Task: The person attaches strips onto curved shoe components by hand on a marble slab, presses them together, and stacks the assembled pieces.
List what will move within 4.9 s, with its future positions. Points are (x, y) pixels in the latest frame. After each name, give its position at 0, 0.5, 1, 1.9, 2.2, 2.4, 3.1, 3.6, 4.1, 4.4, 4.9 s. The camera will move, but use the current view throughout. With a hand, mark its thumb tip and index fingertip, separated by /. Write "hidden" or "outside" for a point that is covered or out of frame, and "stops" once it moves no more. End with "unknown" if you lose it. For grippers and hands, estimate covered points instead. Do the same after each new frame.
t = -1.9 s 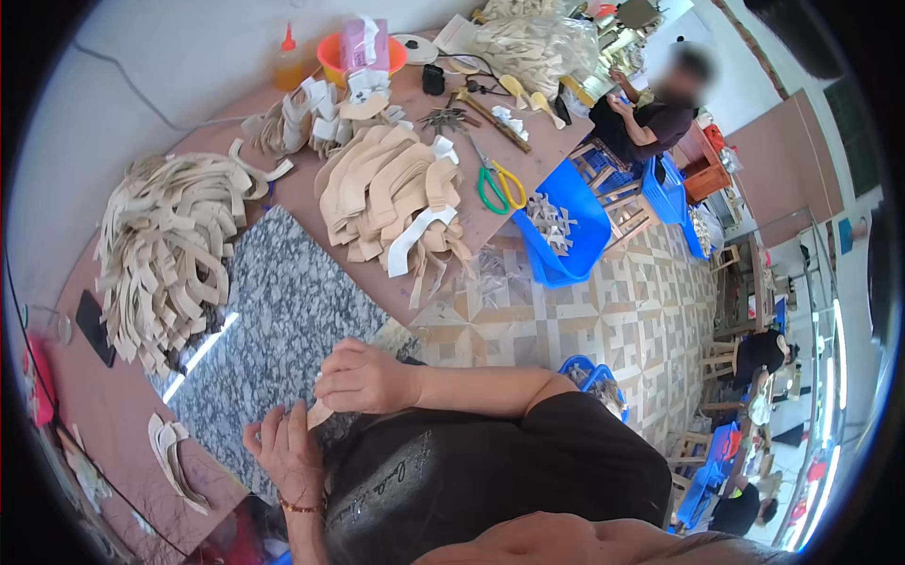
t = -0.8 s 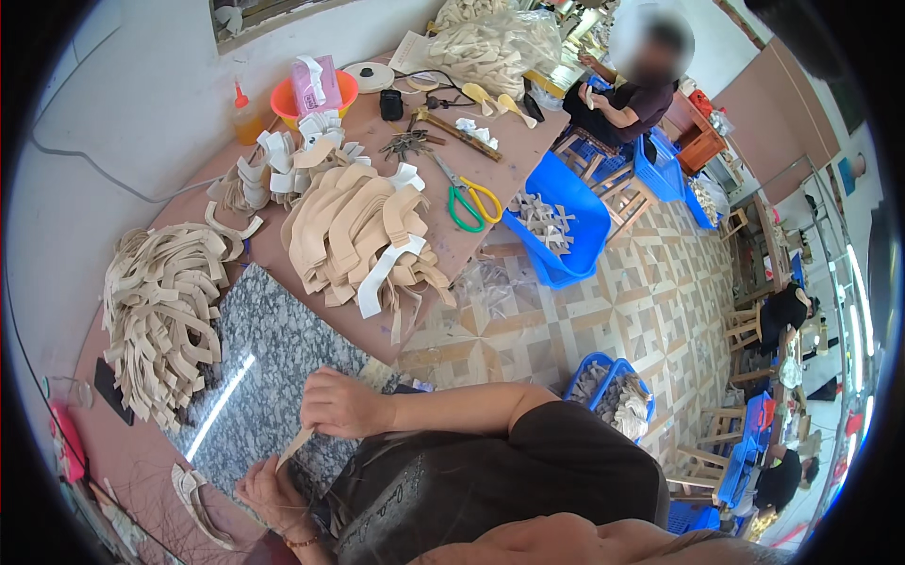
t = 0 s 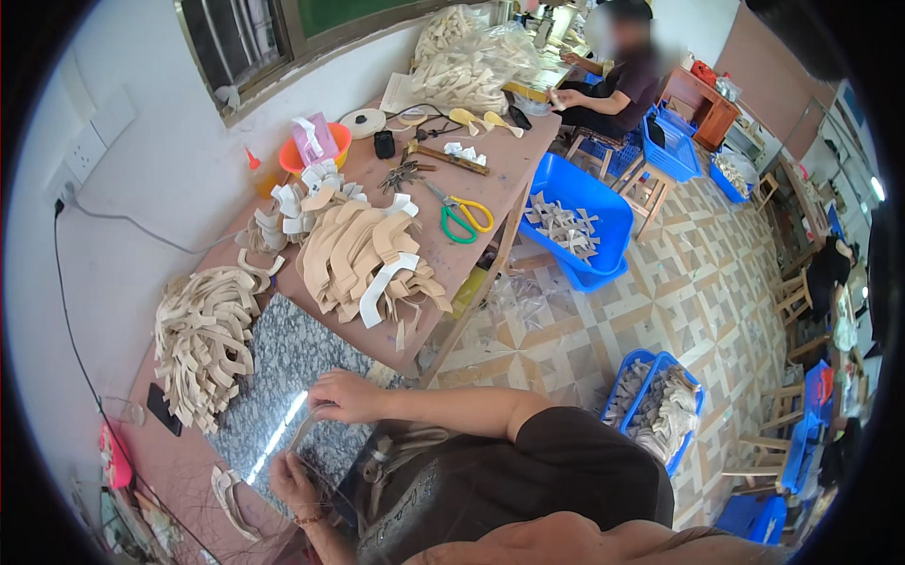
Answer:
bunch of keys: (404, 174) (404, 174) (404, 174) (404, 174) (404, 174) (404, 174) (404, 174) (404, 174) (404, 174) (389, 180) (383, 167)
left hand: (286, 454)/(291, 455) (287, 453)/(289, 450) (291, 457)/(293, 453) (288, 452)/(289, 450) (292, 457)/(293, 454) (295, 459)/(296, 457) (285, 460)/(281, 454) (276, 456)/(262, 446) (374, 391)/(374, 379) (371, 386)/(372, 377) (371, 382)/(373, 373)
right hand: (317, 420)/(319, 412) (319, 421)/(321, 411) (322, 422)/(324, 413) (319, 421)/(321, 408) (322, 425)/(323, 412) (322, 426)/(323, 412) (407, 231)/(406, 219) (509, 161)/(507, 163) (399, 189)/(410, 179) (408, 184)/(410, 180) (405, 155)/(405, 154)

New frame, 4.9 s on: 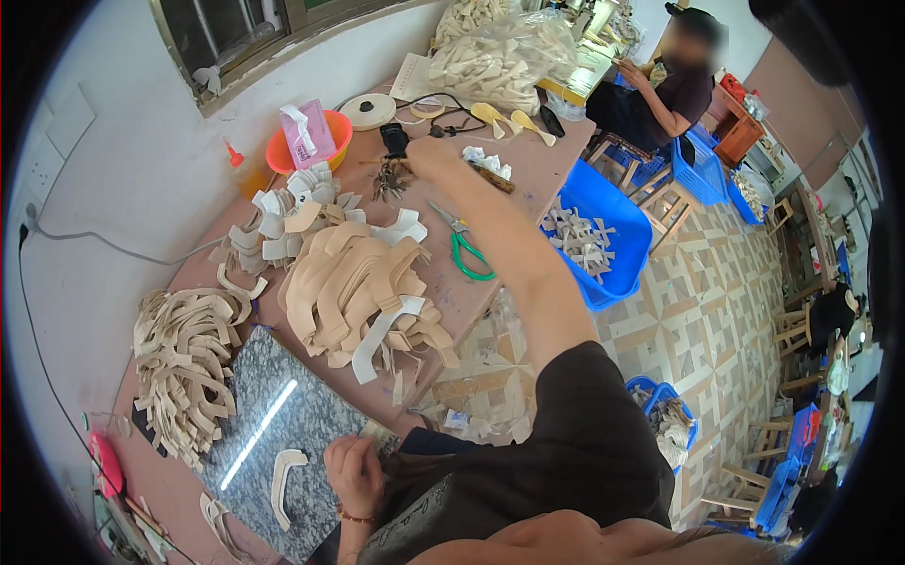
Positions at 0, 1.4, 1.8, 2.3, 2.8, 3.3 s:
thin wooden stick: hidden (610, 121) (606, 125) (521, 164) (421, 218) (437, 200)
left hand: (365, 449)/(367, 443) (371, 450)/(374, 443) (371, 450)/(373, 443) (372, 451)/(374, 443) (362, 464)/(358, 456) outside
right hand: (417, 163)/(417, 161) (608, 153)/(601, 157) (603, 156)/(597, 161) (517, 199)/(515, 196) (448, 249)/(457, 243) (475, 242)/(482, 240)

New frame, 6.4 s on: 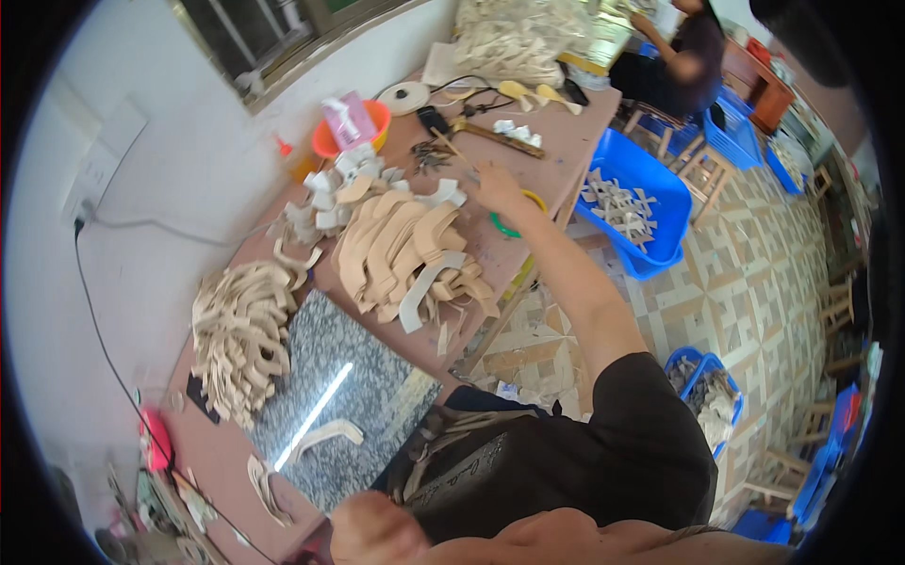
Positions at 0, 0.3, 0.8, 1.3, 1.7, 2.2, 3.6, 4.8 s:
beige curved shoe piece with strip attached: (325, 431) (325, 431) (325, 431) (325, 431) (325, 431) (325, 431) (329, 440) (249, 492)
thin wooden stick: (457, 153) (453, 183) stops
left hand: (440, 542)/(418, 539) (428, 509)/(428, 493) (420, 463)/(413, 462) (439, 447)/(431, 438) (396, 448)/(386, 437) (369, 507)/(368, 505) (330, 447)/(313, 432) (320, 454)/(289, 438)
right hand: (468, 186)/(475, 176) (479, 208)/(481, 195) (482, 417)/(486, 414) (514, 342)/(516, 330) (544, 365)/(550, 349) (462, 435)/(446, 412) (352, 431)/(344, 422) (368, 303)/(366, 286)

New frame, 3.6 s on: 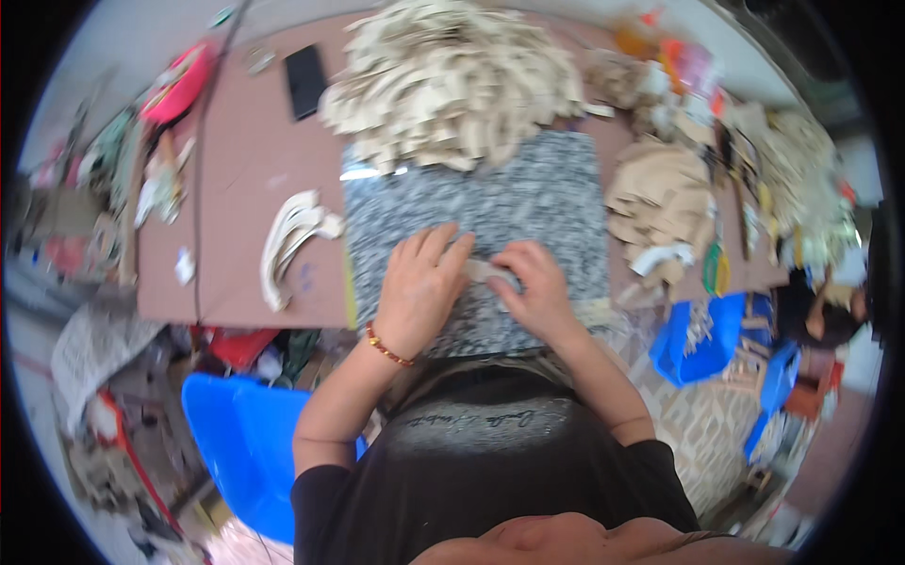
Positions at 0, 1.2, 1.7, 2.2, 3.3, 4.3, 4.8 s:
beige curved shoe piece with strip attached: (481, 270) (274, 240) stops
stack of white curved pieces: hidden (637, 172) (459, 239) (475, 245) (478, 262) (497, 264) (469, 216)
narrow beige curved strip: hidden hidden hidden hidden hidden (488, 110) (550, 186)
clear plastic wrapper: hidden (647, 178) (467, 243) (482, 252) (664, 314) hidden hidden
left hand: (464, 276)/(468, 244) (475, 283)/(466, 234) (431, 279)/(431, 248) (436, 277)/(444, 245) (426, 268)/(428, 255) (450, 302)/(454, 270) (420, 247)/(419, 222)
right hand: (498, 276)/(503, 261) (684, 213)/(681, 197) (509, 245)/(515, 218) (483, 279)/(481, 266) (701, 310)/(699, 316) (472, 95)/(484, 86) (541, 199)/(513, 202)

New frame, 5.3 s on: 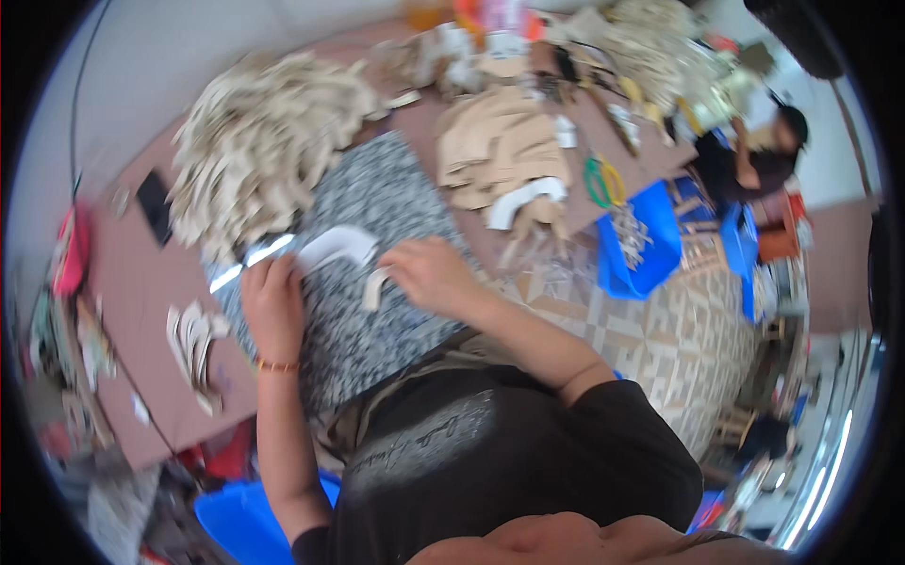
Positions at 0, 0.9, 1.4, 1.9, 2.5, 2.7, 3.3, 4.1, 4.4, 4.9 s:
stack of white curved pieces: (334, 244) (310, 266) stops
curved shoe piece, white with beige reverse: hidden (362, 299) (372, 295) (375, 296) (376, 296) (376, 295) (370, 327) (364, 353) stops
narrow beige curved strip: (378, 282) (387, 235) (387, 242) (396, 237) (399, 238) (394, 236) (391, 223) (376, 294) (366, 364) (350, 372)
left hand: (291, 276)/(290, 261) (337, 335)/(337, 316) (346, 336)/(349, 318) (345, 333)/(353, 318) unknown
right hand: (391, 276)/(387, 269) (406, 238)/(408, 231) (401, 245)/(404, 236) (410, 244)/(411, 234) (412, 241)/(412, 229) (406, 243)/(404, 222) (396, 232)/(389, 227) (391, 300)/(380, 292) (369, 354)/(374, 354) (354, 368)/(364, 362)

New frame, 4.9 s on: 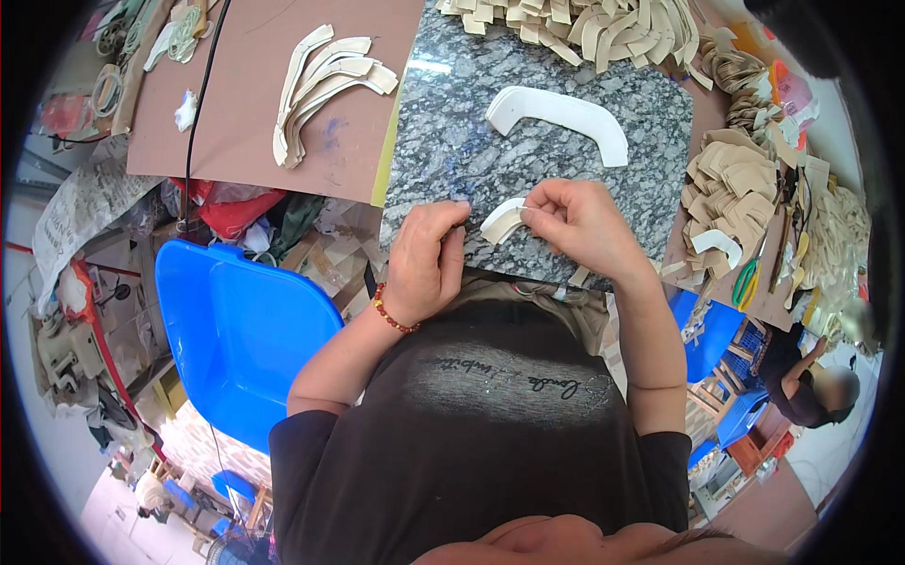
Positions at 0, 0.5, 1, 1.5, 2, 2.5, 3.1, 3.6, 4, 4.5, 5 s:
curved shoe piece, white with beige reverse: (509, 208) (546, 204) (551, 201) (563, 204) (563, 202) (547, 252) (545, 255) (322, 66) (332, 87) stops
narrow beige curved strip: (512, 218) (547, 210) (561, 206) (571, 207) (578, 205) hidden hidden (322, 60) hidden hidden hidden
curved shoe piece, white: hidden hidden hidden hidden hidden hidden hidden hidden (588, 111) (598, 134) (571, 218)
left hand: (453, 229)/(462, 204) (490, 249)/(520, 220) (528, 236)/(564, 203) (539, 231)/(586, 208) (552, 229)/(598, 207) (497, 246)/(512, 227) (505, 256)/(522, 248) (307, 100)/(298, 80) (546, 115)/(559, 95) (555, 115)/(565, 109) (532, 208)/(544, 189)
right hand: (526, 218)/(532, 219) (569, 217)/(577, 212) (579, 209)/(590, 205) (607, 221)/(614, 220) (640, 237)/(655, 236) (604, 259)/(611, 253) (565, 264)/(560, 265) (587, 140)/(600, 115) (591, 56)/(613, 47) (647, 126)/(644, 107) (658, 72)/(653, 58)

